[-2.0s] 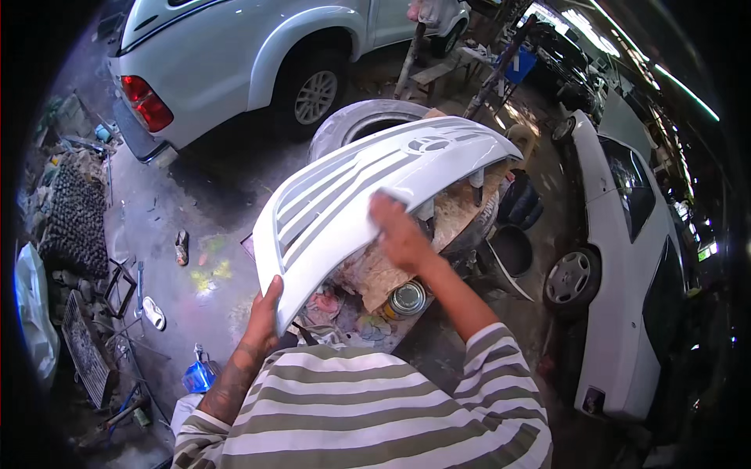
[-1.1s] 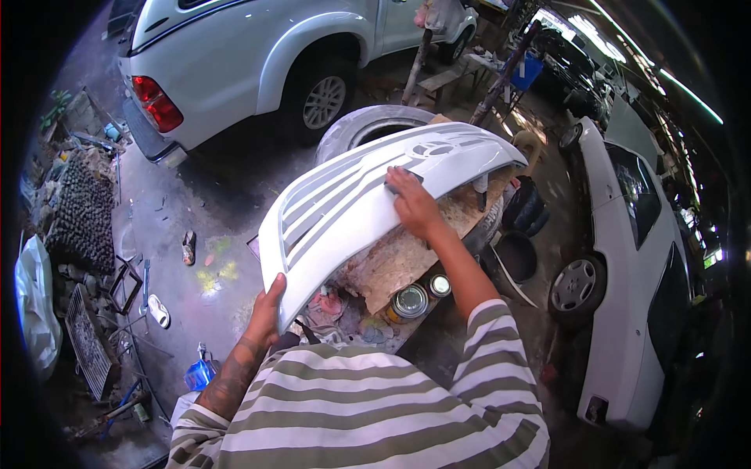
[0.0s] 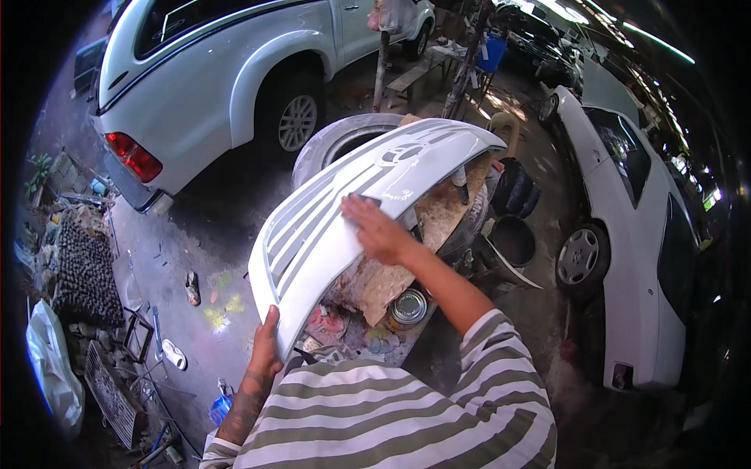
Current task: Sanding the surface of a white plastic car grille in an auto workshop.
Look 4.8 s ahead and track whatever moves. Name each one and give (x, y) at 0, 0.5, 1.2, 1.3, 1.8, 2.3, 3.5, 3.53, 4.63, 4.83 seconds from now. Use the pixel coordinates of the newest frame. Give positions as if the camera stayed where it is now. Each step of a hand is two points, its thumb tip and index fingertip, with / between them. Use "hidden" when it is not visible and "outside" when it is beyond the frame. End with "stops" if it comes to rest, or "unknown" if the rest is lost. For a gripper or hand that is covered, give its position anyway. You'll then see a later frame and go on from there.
dark grey sandpaper pad: (361, 208) (389, 180) (366, 205) (378, 185) (380, 183) (376, 207) (314, 270) (314, 268) (419, 178) (453, 153)
right hand: (364, 227)/(351, 202) (388, 195)/(377, 179) (374, 203)/(356, 199) (384, 195)/(368, 194) (386, 185)/(373, 180) (367, 231)/(361, 201) (311, 301)/(300, 272) (315, 290)/(306, 261) (413, 191)/(410, 182) (448, 159)/(444, 165)

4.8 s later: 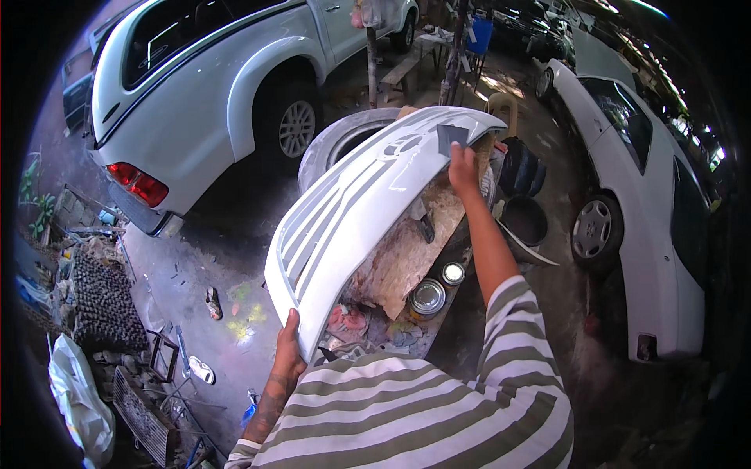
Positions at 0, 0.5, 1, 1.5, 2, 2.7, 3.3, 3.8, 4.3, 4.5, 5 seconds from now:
dark grey sandpaper pad: (452, 140) (358, 218) (315, 322) (369, 317) (405, 318) (349, 328) (353, 297) (368, 214) (374, 197) (390, 175) (374, 198)
left hand: (292, 309)/(311, 312) (289, 311)/(308, 315) (285, 313)/(304, 314) (360, 251)/(363, 221) (401, 214)/(390, 162) (351, 327)/(348, 305) (328, 301)/(324, 291) (322, 335)/(278, 314) (310, 321)/(311, 314) stops
right hand: (448, 146)/(445, 152) (349, 240)/(348, 214) (327, 323)/(313, 317) (383, 315)/(371, 315) (416, 310)/(410, 305) (359, 340)/(345, 314) (365, 303)/(356, 289) (372, 237)/(366, 208) (376, 219)/(368, 189) (383, 207)/(377, 180) (390, 205)/(369, 195)

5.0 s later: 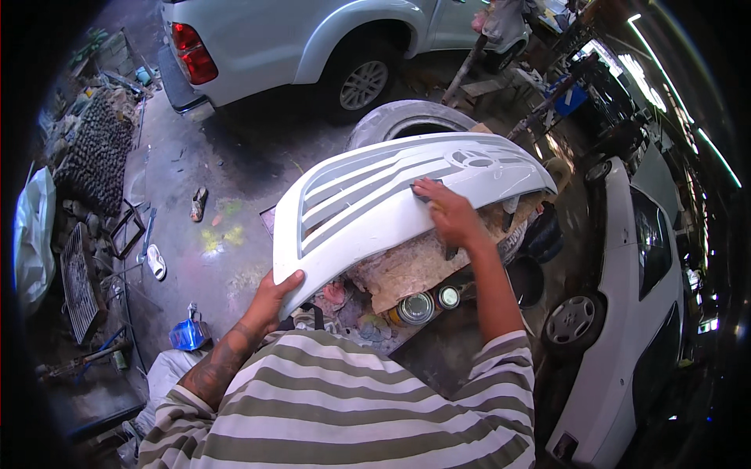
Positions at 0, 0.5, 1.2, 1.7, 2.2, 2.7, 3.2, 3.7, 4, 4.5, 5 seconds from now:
dark grey sandpaper pad: (425, 191) (406, 199) (435, 184) (410, 195) (390, 211) (404, 206) (384, 214) (356, 224) (375, 223) (383, 226) (406, 211)
right hand: (435, 206)/(421, 186) (426, 196)/(407, 192) (437, 187)/(417, 184) (425, 194)/(403, 194) (411, 209)/(390, 206) (382, 243)/(386, 209) (365, 250)/(367, 212) (344, 254)/(348, 216) (361, 242)/(377, 203) (375, 245)/(390, 209) (392, 227)/(413, 200)

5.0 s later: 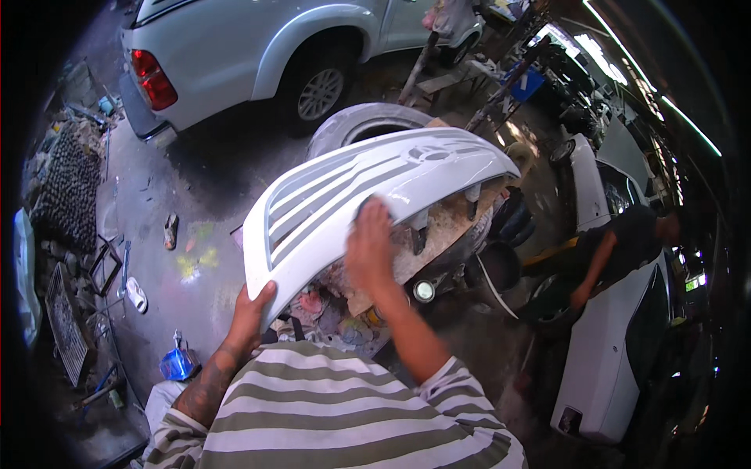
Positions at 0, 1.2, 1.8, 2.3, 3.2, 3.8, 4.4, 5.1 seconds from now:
dark grey sandpaper pad: (371, 212) (347, 229) (366, 218) (361, 217) (326, 238) (338, 220) (354, 217) (327, 255)
left hand: (274, 282)/(272, 276) (275, 281)/(273, 276) (274, 281)/(272, 277) (277, 282)/(274, 277) (258, 275)/(274, 278) (276, 284)/(275, 279) stops
right hand: (359, 229)/(377, 201) (338, 246)/(352, 212) (353, 229)/(374, 199) (344, 241)/(362, 207) (316, 267)/(322, 227) (316, 250)/(331, 214) (339, 248)/(348, 209) (326, 271)/(327, 235)

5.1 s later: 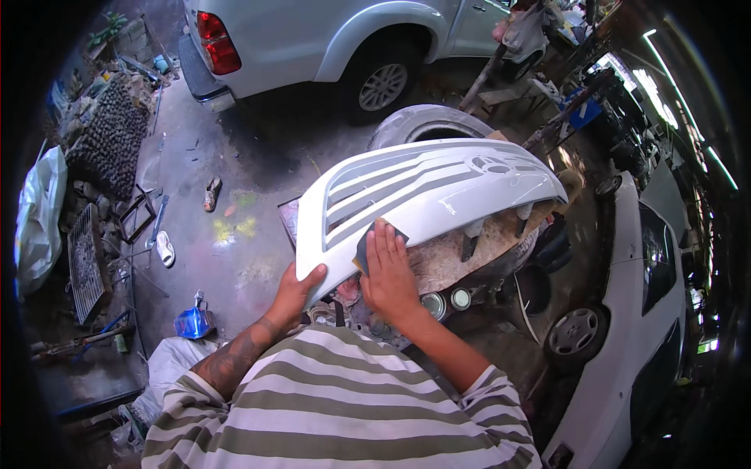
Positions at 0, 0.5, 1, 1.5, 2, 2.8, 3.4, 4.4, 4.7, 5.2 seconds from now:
dark grey sandpaper pad: (379, 245) (398, 220) (397, 225) (401, 222) (384, 247) (356, 271) (373, 257) (397, 251) (381, 252) (417, 224)
left hand: (323, 264)/(321, 259) (323, 268)/(318, 263) (295, 250)/(322, 255) (302, 197)/(306, 198) (316, 161)/(324, 162) (425, 195)/(443, 175) (423, 204)/(443, 194) (420, 202)/(438, 195) stops
right hand: (375, 261)/(383, 225) (376, 251)/(394, 214) (373, 259)/(392, 219) (380, 242)/(410, 207) (358, 259)/(395, 239) (329, 278)/(366, 266) (353, 259)/(392, 257) (367, 250)/(409, 248) (359, 256)/(398, 249) (398, 230)/(435, 217)

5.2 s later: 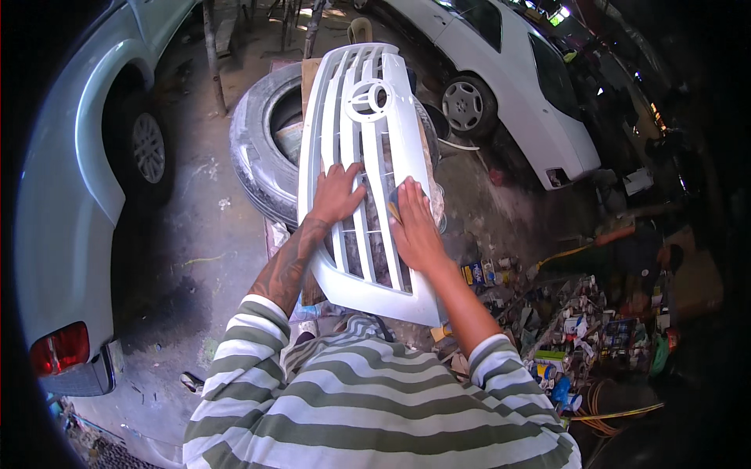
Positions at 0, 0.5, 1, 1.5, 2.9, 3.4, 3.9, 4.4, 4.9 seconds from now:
dark grey sandpaper pad: (402, 202) (472, 218) (428, 274) (427, 295) (423, 299) (411, 268) (414, 284) (417, 274) (412, 250)
right hand: (397, 220)/(406, 184) (467, 225)/(458, 202) (417, 258)/(428, 258) (414, 273)/(427, 273) (410, 271)/(422, 274) (404, 249)/(419, 253) (405, 256)/(417, 258) (407, 244)/(419, 248) (405, 227)/(417, 231)

